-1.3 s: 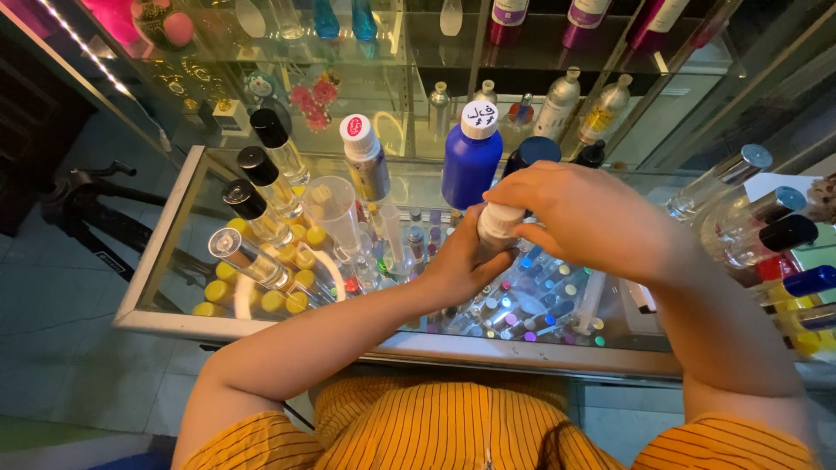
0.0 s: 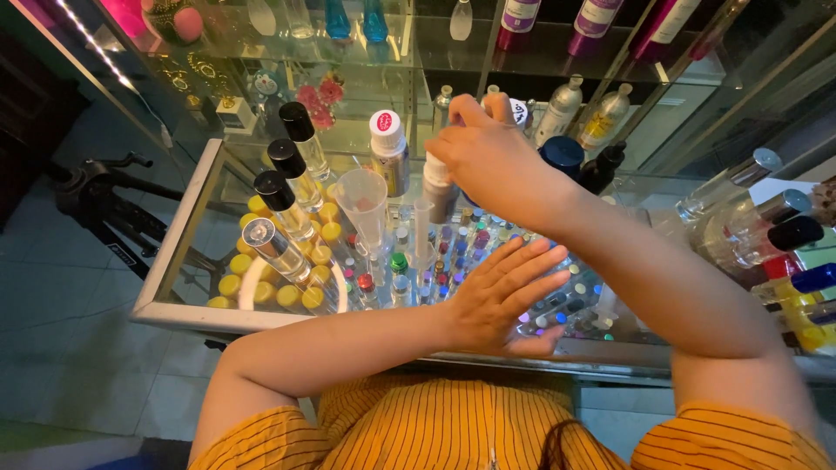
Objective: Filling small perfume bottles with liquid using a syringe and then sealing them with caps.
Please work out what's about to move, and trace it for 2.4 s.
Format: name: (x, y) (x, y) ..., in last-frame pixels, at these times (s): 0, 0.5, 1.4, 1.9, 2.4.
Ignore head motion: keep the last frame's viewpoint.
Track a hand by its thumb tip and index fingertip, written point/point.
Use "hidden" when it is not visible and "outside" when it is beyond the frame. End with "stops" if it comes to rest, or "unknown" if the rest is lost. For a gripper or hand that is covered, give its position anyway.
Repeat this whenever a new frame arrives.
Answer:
small silver bottle with plain white cap: (440, 191) (439, 171) (455, 168) stops
clear plastic measuring cup: (364, 209) (364, 209) (364, 209) (366, 209) (327, 227)
white handheld mixer with black button: hidden hidden (654, 260) (722, 244) outside
left hand: (568, 327)/(574, 277) (564, 329)/(568, 282) (405, 252)/(369, 220) (388, 222)/(322, 182) (376, 233)/(332, 196)
right hand: (447, 172)/(448, 157) (467, 136)/(458, 149) (635, 281)/(664, 267) (689, 257)/(734, 232) (791, 192)/outside

